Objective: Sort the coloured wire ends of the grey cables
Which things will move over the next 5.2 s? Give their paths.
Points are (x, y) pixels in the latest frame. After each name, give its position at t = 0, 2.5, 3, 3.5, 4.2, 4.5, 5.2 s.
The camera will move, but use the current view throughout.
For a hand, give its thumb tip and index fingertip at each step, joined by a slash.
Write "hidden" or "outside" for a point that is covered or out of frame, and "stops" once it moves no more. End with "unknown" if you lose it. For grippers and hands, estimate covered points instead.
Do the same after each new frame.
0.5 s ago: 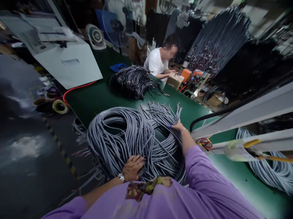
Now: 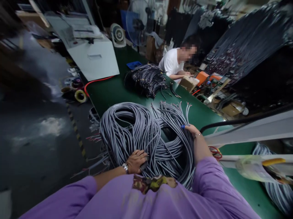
bundle of grey cables: (167, 149) (183, 176) stops
left hand: (144, 165)/(148, 159) outside/(153, 212) outside outside outside outside outside
right hand: (180, 125)/(182, 125) outside unknown

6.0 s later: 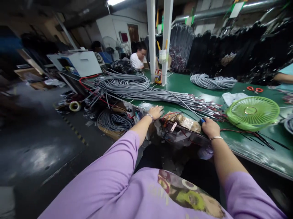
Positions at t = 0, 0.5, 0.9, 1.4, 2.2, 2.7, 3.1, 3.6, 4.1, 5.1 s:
bundle of grey cables: (151, 95) (151, 95) (157, 97) (152, 102) (153, 101) (155, 98) (159, 95) (158, 97) (158, 99) (160, 98)
single grey cable: (185, 105) (188, 88) (185, 90) stops
left hand: (163, 111)/(163, 108) (162, 112)/(163, 108) (156, 100)/(155, 89) (150, 109)/(149, 104) (162, 114)/(163, 105) (166, 108)/(168, 103) (166, 95)/(165, 91) (171, 107)/(170, 102) (180, 109)/(179, 106) (169, 111)/(170, 107)
right hand: (202, 121)/(202, 122) (222, 86)/(221, 83) (194, 105)/(196, 99) (190, 107)/(190, 107) (197, 103)/(197, 100) (201, 101)/(201, 98) (210, 97)/(208, 97) (194, 94)/(190, 99) unknown

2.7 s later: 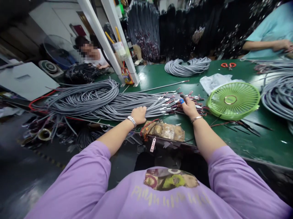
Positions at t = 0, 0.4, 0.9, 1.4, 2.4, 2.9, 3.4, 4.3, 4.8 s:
single grey cable: hidden hidden hidden hidden hidden hidden (128, 118) (124, 170) (129, 173)
left hand: (144, 118)/(145, 111) (137, 104)/(135, 98) (147, 119)/(145, 112) (158, 118)/(156, 114) (147, 122)/(148, 116) (148, 123)/(148, 118) (133, 116)/(133, 116) (135, 166)/(136, 170) (141, 175)/(144, 170)
right hand: (180, 100)/(180, 95) (188, 95)/(187, 93) (166, 101)/(165, 105) unknown

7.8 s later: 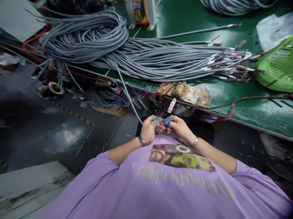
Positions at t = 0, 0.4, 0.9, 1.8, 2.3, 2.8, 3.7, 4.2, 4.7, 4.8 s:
single grey cable: (146, 127) (147, 126) (146, 126) (149, 127) (152, 121) (151, 121) (151, 125) stops
left hand: (162, 117)/(159, 120) (164, 119)/(160, 122) (162, 118)/(159, 121) (168, 125)/(163, 127) (171, 122)/(166, 124) (171, 118)/(166, 120) (171, 124)/(166, 127) (171, 119)/(165, 121) (170, 121)/(164, 123) (169, 122)/(164, 125)
right hand: (164, 122)/(167, 122) (163, 116)/(166, 118) (165, 118)/(169, 120) (166, 118)/(170, 119) (177, 101)/(170, 108) (177, 95)/(168, 105) (182, 98)/(169, 109) (175, 97)/(167, 106) (180, 96)/(169, 105) (181, 97)/(169, 106)

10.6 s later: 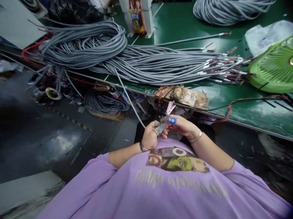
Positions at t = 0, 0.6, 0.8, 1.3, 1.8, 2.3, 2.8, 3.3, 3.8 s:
left hand: (165, 125)/(161, 128) (169, 125)/(166, 128) (166, 121)/(164, 124) (163, 126)/(163, 129) (159, 120)/(159, 123) stops
right hand: (169, 119)/(164, 122) (171, 119)/(169, 122) (169, 122)/(168, 120) (159, 121)/(162, 123) (161, 119)/(162, 120) (162, 121)/(164, 121) (160, 121)/(164, 121) (171, 115)/(174, 117) (165, 119)/(169, 120)

